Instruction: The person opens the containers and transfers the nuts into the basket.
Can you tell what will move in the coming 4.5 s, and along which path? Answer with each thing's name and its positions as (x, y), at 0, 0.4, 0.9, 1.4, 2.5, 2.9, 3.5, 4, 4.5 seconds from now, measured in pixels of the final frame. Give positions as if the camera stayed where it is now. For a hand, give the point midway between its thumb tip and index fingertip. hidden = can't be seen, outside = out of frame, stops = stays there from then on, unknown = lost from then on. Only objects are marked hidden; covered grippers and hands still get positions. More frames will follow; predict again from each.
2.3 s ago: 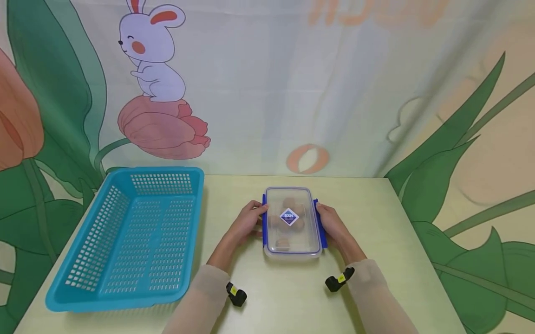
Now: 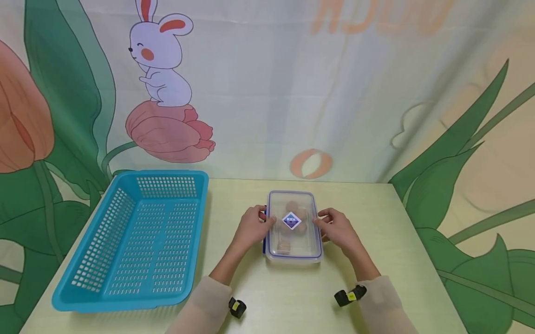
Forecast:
clear lid with blue seal: (293, 224) (293, 224) (293, 224) (293, 224) (295, 221) (297, 219) (313, 205) (339, 185) (346, 201)
left hand: (270, 209) (270, 211) (271, 211) (271, 213) (271, 208) (273, 207) (287, 191) (304, 176) (309, 187)
right hand: (312, 213) (312, 217) (311, 217) (311, 216) (313, 213) (316, 211) (334, 199) (362, 189) (367, 198)

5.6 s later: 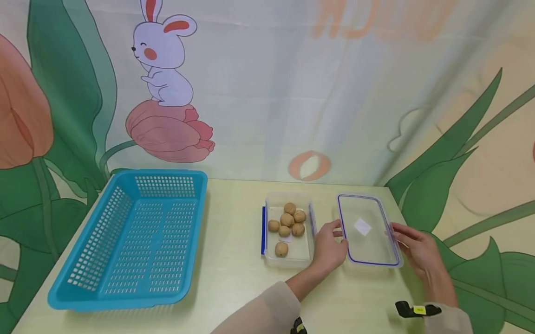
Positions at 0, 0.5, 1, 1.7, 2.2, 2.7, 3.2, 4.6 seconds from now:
clear lid with blue seal: (367, 229) (365, 235) (361, 239) stops
left hand: (336, 225) (336, 232) (334, 237) (339, 237) (349, 238) (306, 214) (289, 206) (289, 213)
right hand: (380, 223) (378, 227) (375, 231) (377, 230) (376, 220) (339, 205) (312, 208) (307, 216)

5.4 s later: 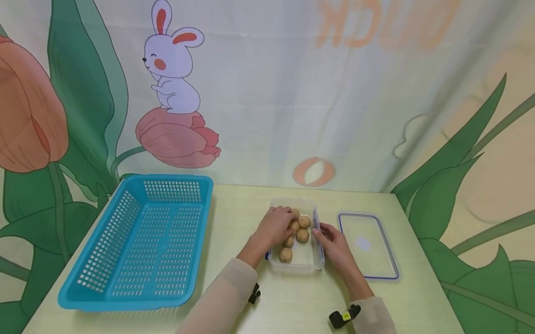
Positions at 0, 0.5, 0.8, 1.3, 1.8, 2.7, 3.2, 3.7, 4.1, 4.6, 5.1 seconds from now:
large walnut: (293, 225) (295, 222) (294, 219) (268, 216) (211, 208) (193, 212) (193, 212) (188, 218) (184, 222) (178, 228) (178, 228)
left hand: (294, 221) (295, 217) (295, 216) (269, 213) (216, 206) (200, 208) (200, 208) (199, 208) (217, 204) (267, 214) (294, 225)

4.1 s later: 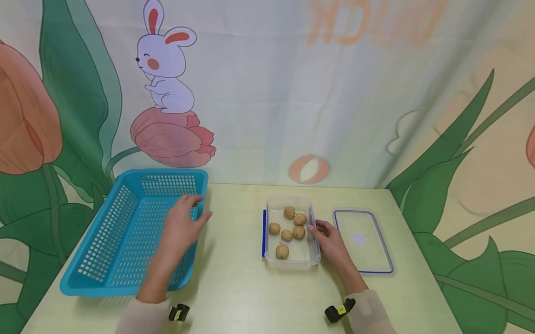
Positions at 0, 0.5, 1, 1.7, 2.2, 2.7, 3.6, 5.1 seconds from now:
small walnut: (286, 236) (286, 236) (286, 236) (288, 235) (289, 233) (284, 226) (223, 203) hidden
left hand: (213, 202) (263, 211) (290, 222) (289, 229) (291, 228) (286, 221) (230, 201) (195, 207)

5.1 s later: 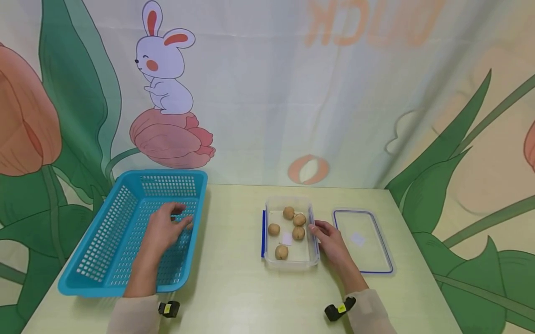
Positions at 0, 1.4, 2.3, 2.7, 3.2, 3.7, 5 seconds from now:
round walnut: (282, 251) (282, 251) (283, 252) (285, 249) (283, 240) (263, 223) (193, 209)
left hand: (195, 207) (285, 234) (284, 242) (287, 241) (285, 235) (268, 221) (201, 204)

